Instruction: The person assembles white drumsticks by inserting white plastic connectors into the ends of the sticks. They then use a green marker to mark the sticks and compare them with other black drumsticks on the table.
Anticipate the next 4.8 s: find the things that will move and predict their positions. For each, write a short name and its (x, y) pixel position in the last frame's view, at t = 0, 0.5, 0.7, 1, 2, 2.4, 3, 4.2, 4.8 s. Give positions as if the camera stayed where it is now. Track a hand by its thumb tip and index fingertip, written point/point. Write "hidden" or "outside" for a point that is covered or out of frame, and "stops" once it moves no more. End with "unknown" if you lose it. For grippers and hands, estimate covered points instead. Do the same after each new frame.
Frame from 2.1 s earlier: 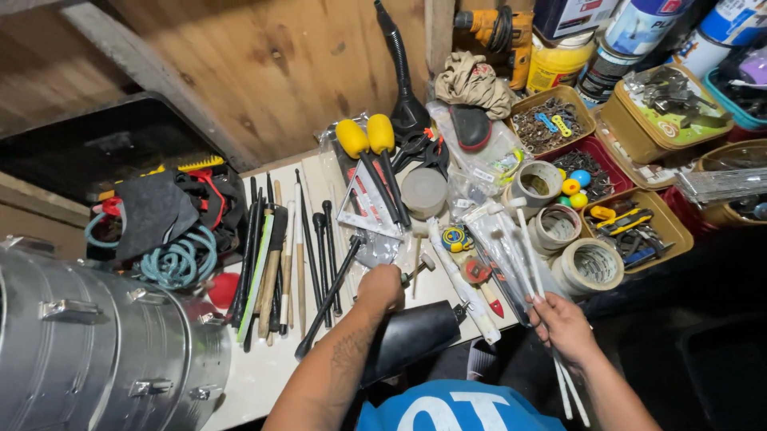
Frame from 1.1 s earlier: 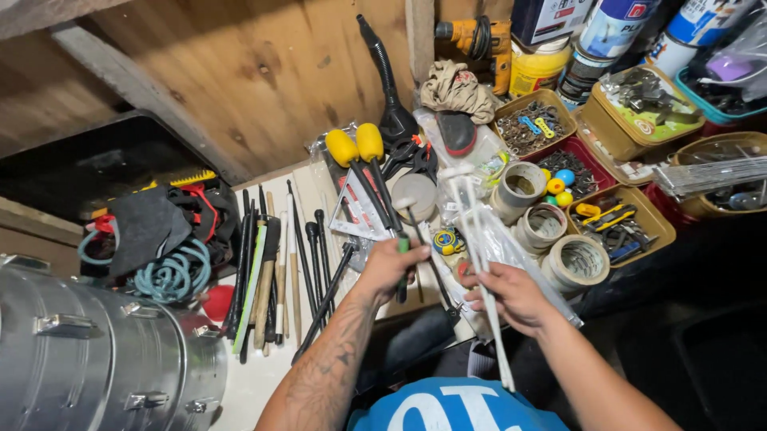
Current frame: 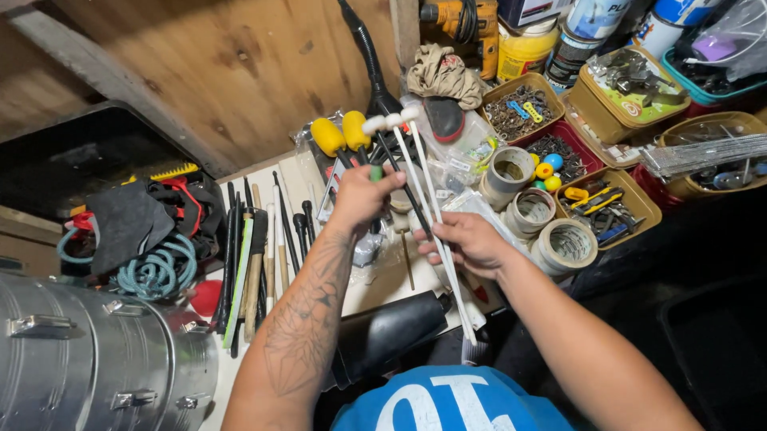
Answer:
green marker: (376, 187) (372, 182) (374, 181) (375, 181) (383, 198) (377, 197) (382, 202) stops
white mallet drumstick: (430, 225) (427, 222) (429, 221) (429, 221) (423, 234) (420, 234) (422, 245) (425, 247) (430, 249)
left hand: (407, 177)/(398, 179) (399, 168)/(393, 168) (401, 167)/(396, 168) (400, 168)/(395, 168) (411, 178)/(406, 179) (407, 177)/(402, 178) (413, 183)/(407, 184) stops
right hand: (431, 226)/(422, 225) (427, 222)/(418, 221) (428, 221)/(419, 219) (428, 221)/(420, 219) (423, 238)/(418, 233) (422, 232)/(413, 232) (417, 223)/(407, 224) (415, 236)/(415, 239) (420, 238)/(421, 243)

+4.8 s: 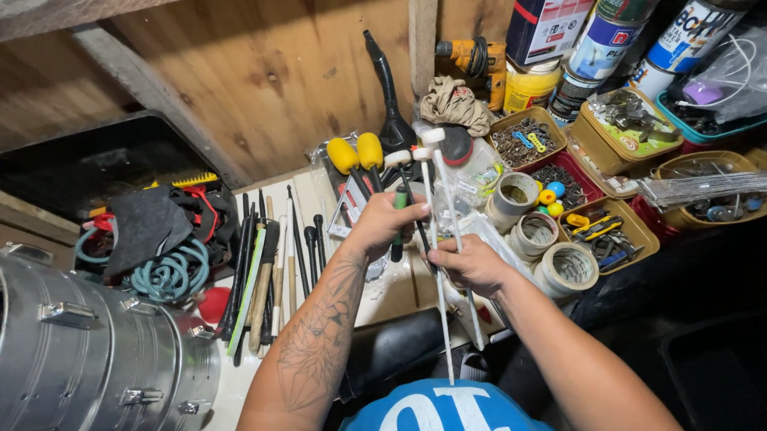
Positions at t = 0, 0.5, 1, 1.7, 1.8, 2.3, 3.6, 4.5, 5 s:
green marker: (399, 221) (399, 243) (407, 234) (408, 235) (407, 234) (412, 229) (395, 243) stops
short black mallet with white head: (415, 214) (426, 216) (420, 217) (424, 220) (426, 222) (418, 231) stops
white mallet drumstick: (457, 241) (463, 242) (459, 243) (458, 253) (457, 254) (457, 263) (451, 260) stops
left hand: (428, 206)/(425, 204) (403, 229)/(405, 231) (407, 225)/(410, 220) (409, 223)/(405, 228) (409, 223)/(407, 229) (417, 231)/(419, 227) (421, 233)/(417, 231) stops
right hand: (429, 254)/(429, 260) (435, 251)/(434, 258) (431, 255)/(432, 265) (425, 261)/(437, 270) (426, 262)/(437, 270) (428, 272)/(437, 282) (428, 267)/(435, 276) (423, 257)/(433, 272) (425, 260)/(438, 274)

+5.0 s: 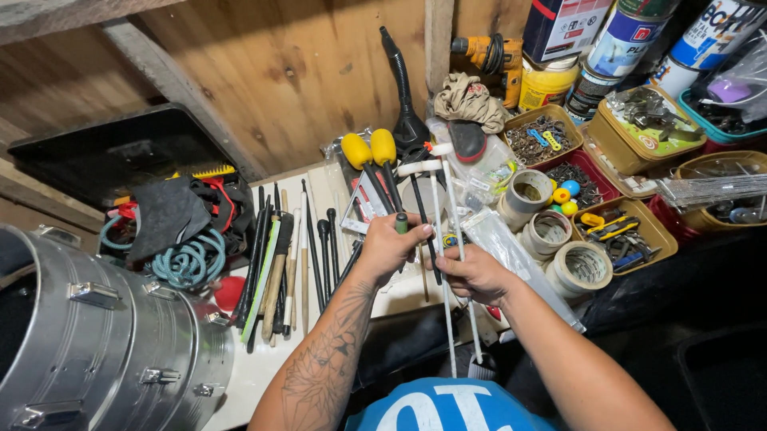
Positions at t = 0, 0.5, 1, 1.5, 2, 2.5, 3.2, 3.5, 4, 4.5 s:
green marker: (401, 233) (374, 265) (401, 328) (397, 247) (392, 249) (418, 248) stops
short black mallet with white head: (424, 224) (433, 224) (427, 226) (416, 231) (410, 233) (437, 242) stops
white mallet drumstick: (443, 271) (449, 270) (445, 271) (434, 274) (427, 275) (439, 284) stops
white mallet drumstick: (460, 253) (468, 254) (464, 255) (453, 257) (449, 257) (461, 199) (460, 201) (460, 206) stops
left hand: (431, 230)/(426, 224) (392, 258)/(398, 263) (414, 313)/(419, 301) (431, 237)/(425, 232) (425, 238)/(418, 232) (444, 251)/(438, 245) (443, 257)/(440, 249) (439, 255)/(439, 249) (437, 255)/(436, 253) (440, 257)/(437, 256)
right hand: (432, 256)/(445, 270) (439, 257)/(454, 270) (438, 264)/(432, 269) (426, 263)/(442, 274) (427, 250)/(435, 271) (416, 203)/(430, 204) (414, 211)/(431, 215) (415, 216)/(430, 218) (418, 220)/(431, 218) (423, 223)/(430, 219)

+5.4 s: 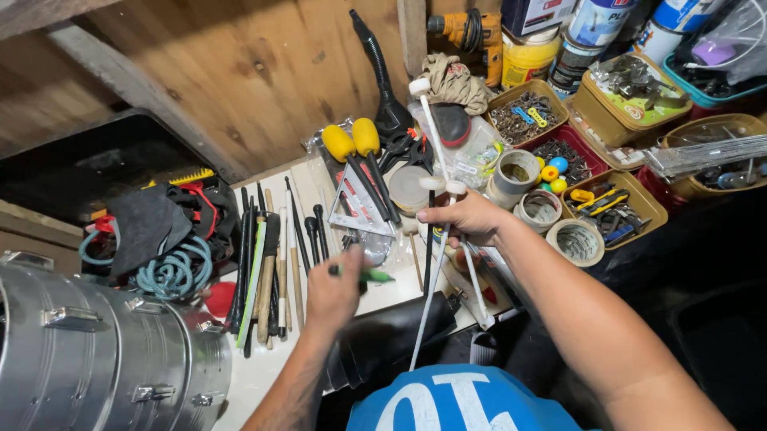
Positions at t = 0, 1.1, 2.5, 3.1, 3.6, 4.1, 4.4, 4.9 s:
green marker: (362, 274) (386, 272) (381, 287) (378, 283) (378, 284) (362, 294) (382, 346) (393, 341)
short black mallet with white head: (429, 239) (418, 236) (416, 245) (413, 245) (414, 248) stops
left hand: (372, 258)/(381, 267) (412, 276)/(407, 269) (408, 301)/(401, 280) (400, 298)/(398, 279) (400, 299)/(397, 279) (387, 306)/(385, 285) (392, 348)/(399, 321) (401, 345)/(401, 318)
right hand: (410, 217)/(421, 216) (408, 217)/(426, 221) (413, 226)/(413, 219) (413, 227)/(413, 212) (412, 228)/(416, 224) (416, 227)/(417, 216) (417, 227)/(420, 225) (417, 228)/(414, 193)

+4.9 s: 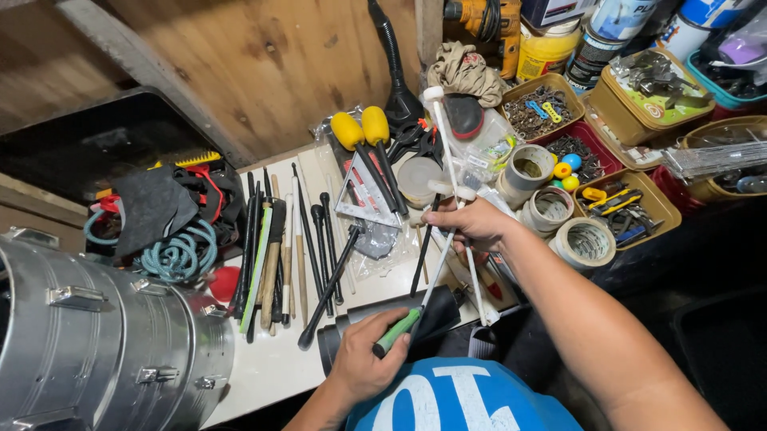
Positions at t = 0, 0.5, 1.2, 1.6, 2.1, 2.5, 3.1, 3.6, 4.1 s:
green marker: (398, 332) (398, 328) (390, 334) (351, 297) (314, 270) (358, 271) (357, 278) (373, 267) (376, 259)
short black mallet with white head: (425, 242) (427, 242) (426, 241) (428, 230) (462, 219) (470, 216) (482, 219) stops
white mallet drumstick: (433, 283) (434, 283) (433, 280) (423, 253) (443, 242) (438, 245) (441, 252) (422, 253) (424, 250)
white mallet drumstick: (459, 208) (459, 207) (460, 207) (482, 203) (520, 210) (526, 212) (525, 219) stops
left hand: (407, 336)/(407, 309) (407, 333)/(407, 305) (398, 338)/(401, 311) (376, 302)/(363, 278) (350, 263)/(344, 242) (374, 271)/(378, 258) (382, 268)/(382, 253) (403, 266)/(398, 255) (405, 256)/(399, 245)
right hand: (426, 219)/(424, 184) (424, 220)/(421, 209) (425, 216)/(423, 207) (448, 199)/(457, 206) (490, 199)/(480, 203) (499, 199)/(488, 200) (504, 198)/(500, 207) stops

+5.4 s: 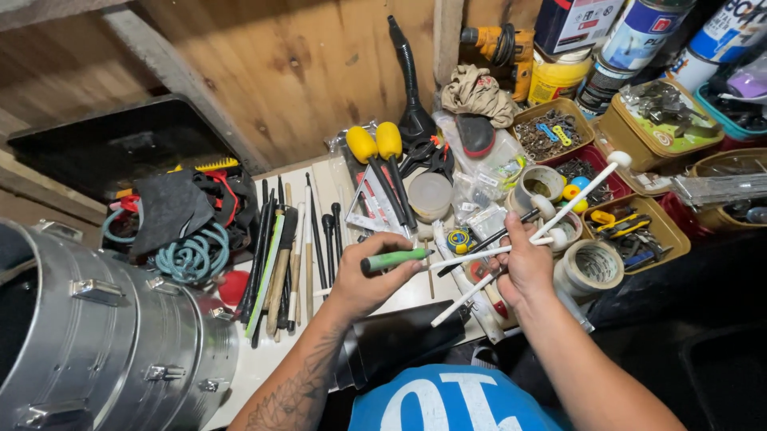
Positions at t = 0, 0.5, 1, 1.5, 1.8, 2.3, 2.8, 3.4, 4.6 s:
green marker: (394, 259) (396, 271) (395, 266) (379, 253) (379, 257) (391, 267) (397, 267) (392, 267) (345, 320)
short black mallet with white head: (489, 241) (491, 242) (489, 242) (490, 234) (490, 236) (488, 238) (489, 240) (488, 240) (424, 269)
white mallet drumstick: (440, 265) (441, 265) (441, 263) (437, 256) (437, 256) (439, 262) (439, 261) (440, 259) (400, 287)
white mallet drumstick: (529, 241) (527, 241) (525, 240) (536, 231) (535, 233) (529, 238) (529, 238) (528, 237) (447, 266)
left hand: (421, 263)/(413, 246) (417, 275)/(415, 267) (415, 269)/(413, 262) (401, 258)/(400, 249) (407, 261)/(402, 248) (417, 268)/(418, 254) (423, 267)/(423, 255) (417, 267)/(419, 253) (360, 315)/(362, 302)
right hand: (513, 215)/(512, 230) (513, 213)/(514, 231) (511, 212)/(511, 230) (517, 212)/(511, 224) (517, 213)/(510, 224) (514, 213)/(508, 226) (515, 213)/(509, 226) (514, 212)/(509, 228) (430, 240)/(437, 251)

